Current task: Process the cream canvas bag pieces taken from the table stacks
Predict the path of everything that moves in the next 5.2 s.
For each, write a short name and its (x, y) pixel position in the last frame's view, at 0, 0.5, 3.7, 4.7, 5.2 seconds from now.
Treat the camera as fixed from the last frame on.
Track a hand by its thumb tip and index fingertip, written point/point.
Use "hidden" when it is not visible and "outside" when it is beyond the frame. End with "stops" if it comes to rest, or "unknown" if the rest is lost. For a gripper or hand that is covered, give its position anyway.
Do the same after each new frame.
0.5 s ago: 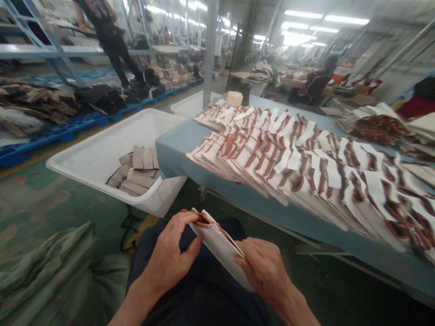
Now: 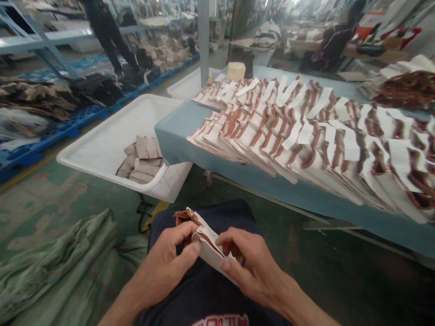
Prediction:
cream canvas bag piece with brown lining: (211, 246) (205, 258) hidden hidden hidden
white fabric strip: hidden hidden (219, 90) (220, 68) (202, 101)
left hand: (200, 238)/(204, 252) (191, 253)/(197, 266) unknown
right hand: (216, 260)/(217, 254) (192, 247)/(207, 247) (220, 91)/(220, 85) (221, 60)/(222, 66) (203, 88)/(208, 106)

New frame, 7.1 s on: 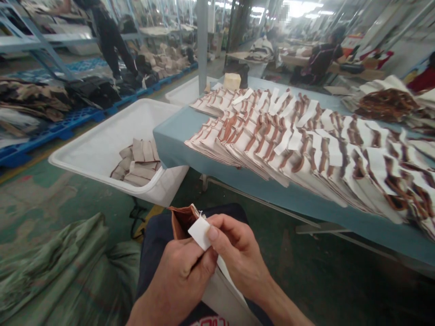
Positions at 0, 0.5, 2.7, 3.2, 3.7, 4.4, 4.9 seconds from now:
cream canvas bag piece with brown lining: (217, 285) (205, 270) (184, 269) (190, 257) (191, 254) (190, 255) (186, 268)
white fabric strip: (203, 235) (209, 249) (197, 252) (190, 240) (189, 236) (189, 236) (182, 252)
left hand: (211, 243)/(213, 271) (188, 237)/(194, 220) (175, 271)/(170, 288) (182, 249)/(187, 259) (186, 245)/(189, 249) (185, 236)/(187, 251) (174, 250)/(181, 260)
right hand: (205, 229)/(203, 244) (199, 223)/(210, 241) (195, 245)/(206, 259) (192, 234)/(196, 250) (192, 232)/(195, 244) (192, 234)/(193, 248) (181, 245)/(189, 254)

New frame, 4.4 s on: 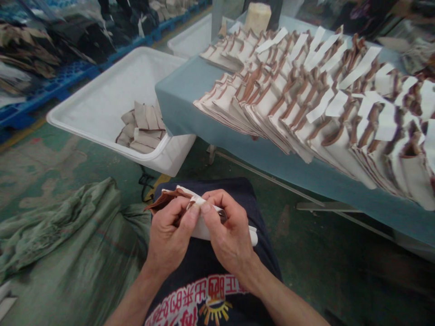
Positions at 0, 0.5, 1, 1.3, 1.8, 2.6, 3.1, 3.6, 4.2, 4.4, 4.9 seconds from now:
cream canvas bag piece with brown lining: (202, 225) (197, 237) (199, 249) (195, 251) (209, 252) (199, 229) (200, 220) (205, 230) (218, 237) (218, 234) (208, 243)
white fabric strip: (200, 206) (193, 221) (196, 229) (194, 229) (205, 226) (218, 234) (216, 248) (216, 284) (213, 273) (212, 268) (221, 271)
left hand: (196, 205)/(198, 220) (184, 218)/(191, 228) (180, 226)/(193, 228) (188, 220)/(187, 245) (199, 220)/(194, 242) (185, 198)/(172, 223) (206, 214)/(184, 231) (194, 221)/(186, 251) (188, 224)/(205, 226) (183, 234)/(204, 223) (192, 227)/(201, 212)
right hand: (204, 203)/(205, 218) (193, 215)/(201, 224) (187, 214)/(198, 221) (196, 212)/(190, 214) (202, 233)/(202, 220) (239, 264)/(233, 255) (262, 217)/(256, 208) (182, 257)/(218, 225) (194, 224)/(226, 222) (210, 182)/(218, 224) (204, 232)/(227, 238)

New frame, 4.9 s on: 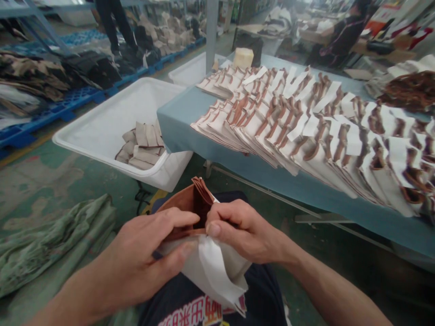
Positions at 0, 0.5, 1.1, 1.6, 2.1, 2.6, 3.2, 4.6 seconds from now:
cream canvas bag piece with brown lining: (204, 246) (202, 257) (208, 255) (219, 247) (202, 230) (206, 261) (201, 258) (211, 261)
white fabric strip: (214, 270) (211, 292) (211, 306) (217, 297) (177, 234) (172, 283) (170, 274) (180, 273)
left hand: (190, 234)/(198, 221) (191, 252)/(168, 261) (215, 260)/(186, 272) (203, 244)/(182, 278) (161, 192)/(164, 204) (205, 218)/(205, 229) (196, 205)/(193, 230) (211, 219)/(200, 233)
right hand: (200, 234)/(220, 243) (207, 245)/(211, 252) (214, 253)/(219, 262) (225, 256)/(234, 229) (209, 232)/(227, 214) (203, 252)/(226, 225) (200, 226)/(213, 223) (208, 220)/(218, 224)

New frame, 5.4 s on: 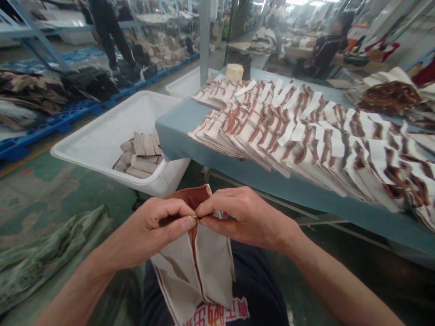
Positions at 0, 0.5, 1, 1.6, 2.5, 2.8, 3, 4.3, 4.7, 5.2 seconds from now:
cream canvas bag piece with brown lining: (196, 258) (189, 256) (192, 261) (200, 259) (218, 250) (210, 254) (206, 254) (215, 259) (214, 259) (217, 254)
left hand: (194, 218)/(193, 237) (187, 218)/(185, 234) (184, 234)/(177, 250) (193, 218)/(188, 236) (204, 228)/(213, 232) (201, 221)/(194, 238) (200, 228)/(188, 239) (198, 221)/(198, 227) (204, 225)/(210, 237) (199, 214)/(198, 232)
right hand: (201, 219)/(199, 224) (202, 206)/(206, 221) (200, 223)/(200, 229) (206, 222)/(210, 222) (220, 228)/(226, 232) (218, 230)/(216, 240) (215, 236)/(218, 247) (212, 236)/(222, 237) (215, 232)/(221, 237) (219, 219)/(219, 227)

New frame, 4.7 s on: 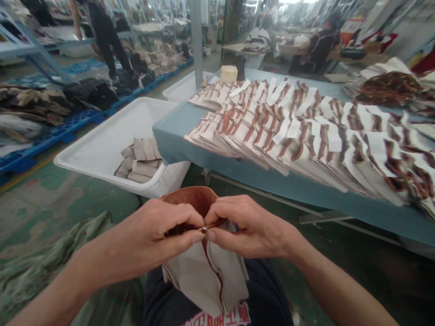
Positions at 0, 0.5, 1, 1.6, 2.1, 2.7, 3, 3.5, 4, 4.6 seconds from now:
cream canvas bag piece with brown lining: (205, 261) (208, 256) (206, 256) (200, 256) (203, 259) (208, 255) (205, 258) (191, 255) (192, 260) (193, 266)
left hand: (195, 228)/(201, 239) (190, 216)/(190, 235) unknown
right hand: (206, 233)/(212, 238) (211, 220)/(211, 228) (197, 227)/(205, 226) (200, 228)/(201, 235) (199, 240)/(214, 234) (198, 246)/(214, 224) (194, 247)/(209, 215) (182, 241)/(206, 218) (196, 223)/(206, 229) (197, 227)/(208, 234)

